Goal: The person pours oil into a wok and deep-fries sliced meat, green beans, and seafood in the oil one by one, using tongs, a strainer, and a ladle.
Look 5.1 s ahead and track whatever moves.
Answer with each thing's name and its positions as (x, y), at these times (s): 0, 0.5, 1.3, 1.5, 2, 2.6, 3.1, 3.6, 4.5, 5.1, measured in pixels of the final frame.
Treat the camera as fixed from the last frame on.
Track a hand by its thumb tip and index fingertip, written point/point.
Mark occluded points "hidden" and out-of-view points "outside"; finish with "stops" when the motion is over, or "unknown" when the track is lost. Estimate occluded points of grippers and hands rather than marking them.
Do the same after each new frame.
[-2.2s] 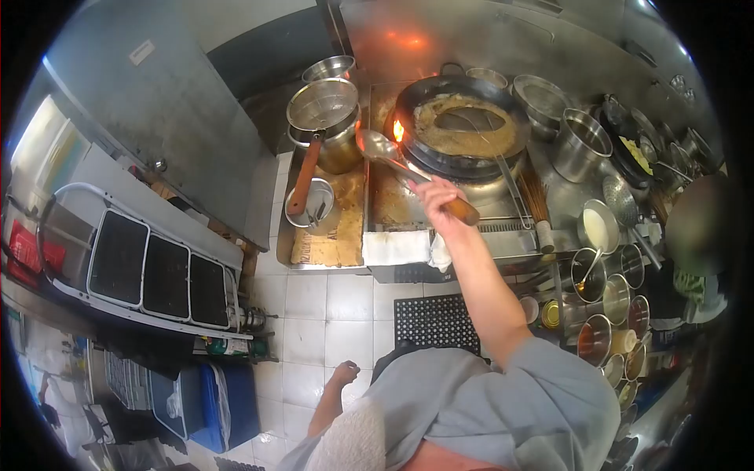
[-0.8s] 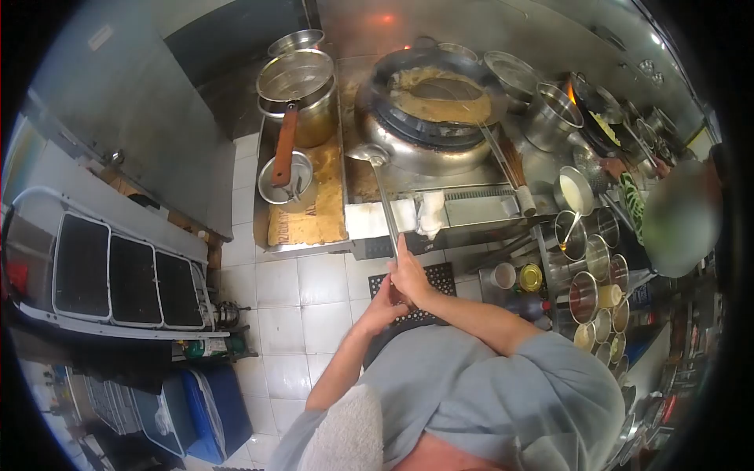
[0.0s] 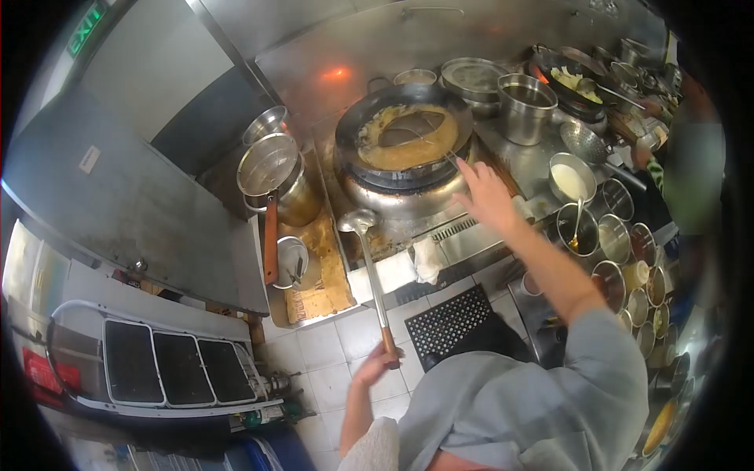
mesh skimmer with steel handle: (417, 127) (414, 77) (396, 140) (406, 121) (403, 80) (432, 67) (433, 134) (422, 119) (413, 87) (426, 82)
mesh strainer with wooden handle: (269, 171) (277, 153) (315, 116) (326, 123) (400, 120) (395, 126) (380, 103) (377, 118) (341, 101) (348, 98)
batch of green beans: hidden hidden (402, 146) (406, 122) (416, 96) (408, 113) (394, 87) (398, 104) hidden hidden
left hand: (395, 358)/(395, 341) (296, 224)/(297, 221) (330, 212)/(322, 199) (344, 211)/(336, 198) (419, 178)/(419, 176) (409, 199)/(409, 194) (394, 189)/(391, 183) (400, 202)/(395, 193) (366, 198)/(357, 184) (372, 199)/(361, 183)
right hand: (464, 191)/(463, 168) (512, 99)/(495, 89) (488, 155)/(474, 151) (496, 145)/(481, 140) (504, 118)/(491, 104) (516, 101)/(503, 87) (519, 131)/(509, 130) (489, 130)/(482, 128) (509, 111)/(494, 96) (514, 116)/(499, 99)

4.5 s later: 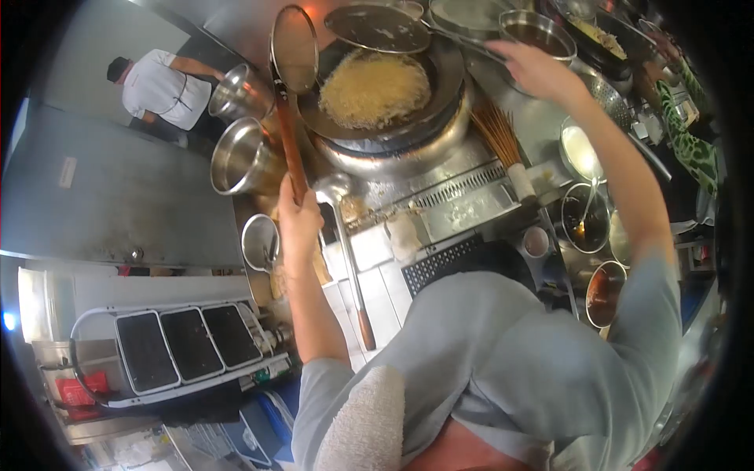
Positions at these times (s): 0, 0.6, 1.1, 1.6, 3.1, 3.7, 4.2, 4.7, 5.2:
mesh skimmer with steel handle: (382, 29) (396, 19) (362, 64) (404, 34) (383, 93) (360, 83) (367, 68) (353, 18) outside
mesh strainer with wooden handle: (292, 59) (296, 51) (285, 59) (301, 63) (275, 57) (263, 75) (277, 92) (332, 91) (347, 81)
batch of green beans: hidden hidden hidden hidden hidden (349, 99) (359, 68) (346, 76) (353, 77)
left hand: (313, 195)/(304, 174) (324, 190)/(312, 169) (320, 202)/(307, 183) (331, 205)/(321, 183) (295, 198)/(285, 176) (289, 204)/(280, 184) (305, 208)/(300, 193) (346, 186)/(346, 179) (351, 201)/(353, 189)
right hand: (509, 67)/(488, 44) (516, 74)/(495, 48) (486, 85)/(453, 69) (545, 37)/(515, 22) (479, 107)/(476, 105) (452, 125)/(442, 119) (479, 123)/(465, 108) (487, 104)/(477, 71) (513, 61)/(500, 35)

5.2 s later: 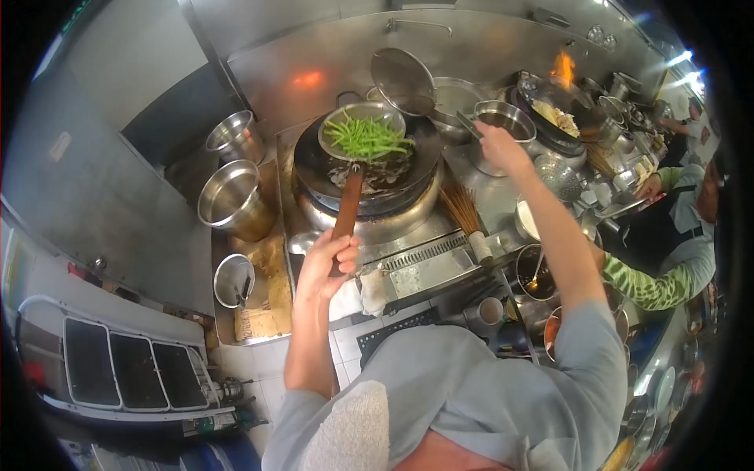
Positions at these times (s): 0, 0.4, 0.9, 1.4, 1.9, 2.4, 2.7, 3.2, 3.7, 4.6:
mesh skimmer with steel handle: (404, 82) (409, 144) (368, 142) (396, 82) (415, 106) (372, 160) (353, 144) (388, 133) (386, 92) (322, 102)
mesh strainer with wooden handle: (362, 140) (336, 112) (315, 119) (344, 147) (338, 121) (330, 125) (309, 120) (316, 138) (343, 149) (262, 138)
batch of green beans: (366, 138) (337, 107) (318, 114) (345, 144) (340, 116) (332, 119) (310, 115) (319, 134) (342, 146) (269, 131)
left hand: (347, 238)/(349, 229) (320, 192)/(324, 188) (297, 196)/(301, 188) (332, 230)/(335, 221) (319, 218)/(324, 207) (307, 219)/(314, 206) (293, 216)/(296, 206) (324, 225)/(322, 219) (357, 228)/(357, 222) (261, 247)/(258, 242)
right hand: (483, 142)/(475, 121) (497, 155)/(481, 147) (450, 180)/(436, 171) (487, 129)/(473, 114) (492, 137)/(481, 123) (479, 175)/(462, 167) (464, 185)/(446, 175) (514, 166)/(499, 158) (493, 145)/(478, 124) (392, 164)/(382, 148)

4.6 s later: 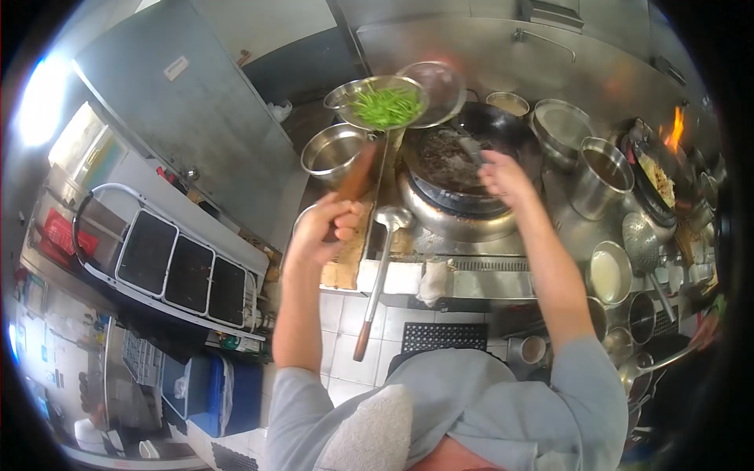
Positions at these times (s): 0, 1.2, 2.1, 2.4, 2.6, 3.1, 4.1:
mesh skimmer with steel handle: (431, 94) (294, 213) stops
mesh strainer with wooden handle: (376, 111) (317, 154) stops
batch of green beans: (384, 106) (321, 149) stops
steel tongs with black grips: hidden (392, 249) outside outside outside outside (443, 139)
small steel bowl of raw seafood: hidden hidden outside outside outside outside (400, 210)
left hand: (345, 201)/(344, 196) (195, 324)/(196, 327) outside outside outside outside (381, 237)/(380, 231)
right hand: (486, 169)/(482, 151) (411, 262)/(410, 268) outside outside outside outside (472, 142)/(473, 138)

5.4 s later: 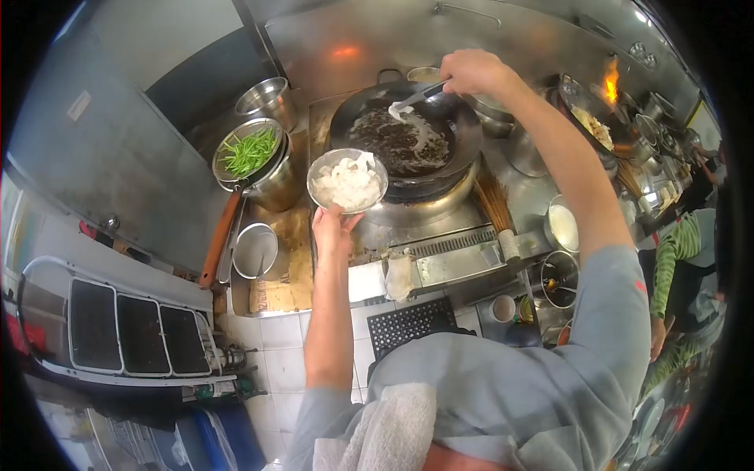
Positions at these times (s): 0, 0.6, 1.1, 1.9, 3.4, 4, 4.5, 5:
steel tongs with black grips: (422, 95) (401, 147) (439, 142) (448, 118) (453, 128) (442, 95) (402, 163) (415, 95)
small steel bowl of raw seafood: (348, 181) (364, 167) (351, 171) (345, 171) (331, 170) (348, 200) (368, 181) (334, 175)
left hand: (341, 207)/(337, 195) (354, 196)/(352, 186) (344, 193)/(342, 183) (335, 189)/(334, 181) (323, 192)/(319, 179) (346, 228)/(340, 215) (358, 207)/(359, 208) (325, 194)/(323, 184)
right hand: (454, 90)/(452, 85) (437, 135)/(435, 130) (459, 134)/(459, 127) (479, 112)/(477, 107) (478, 121)/(476, 118) (461, 90)/(459, 84) (436, 144)/(435, 134) (452, 94)/(449, 89)

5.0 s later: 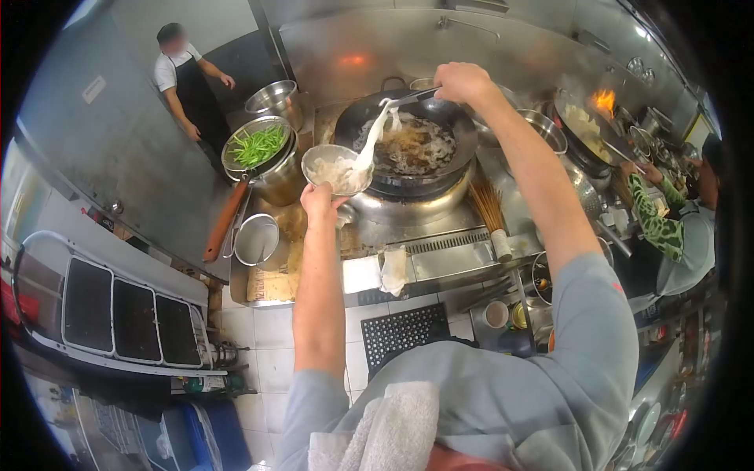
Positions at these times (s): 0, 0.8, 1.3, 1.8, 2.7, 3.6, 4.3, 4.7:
steel tongs with black grips: (415, 95) (462, 115) (440, 126) (411, 141) (451, 127) (435, 129) (445, 104) (406, 104)
small steel bowl of raw seafood: (337, 170) (343, 150) (349, 153) (365, 145) (367, 146) (375, 143) (361, 145) (362, 140)
left hand: (329, 183)/(327, 175) (336, 161)/(331, 153) (341, 169)/(336, 159) (357, 160)/(356, 167) (359, 157)/(360, 153) (359, 156)/(360, 151) (350, 158)/(352, 153) (346, 157)/(346, 154)
right hand: (448, 94)/(445, 91) (482, 111)/(480, 108) (478, 107)/(476, 102) (445, 129)/(443, 124) (474, 120)/(473, 115) (462, 132)/(462, 126) (460, 103)/(457, 98) (438, 104)/(439, 95)

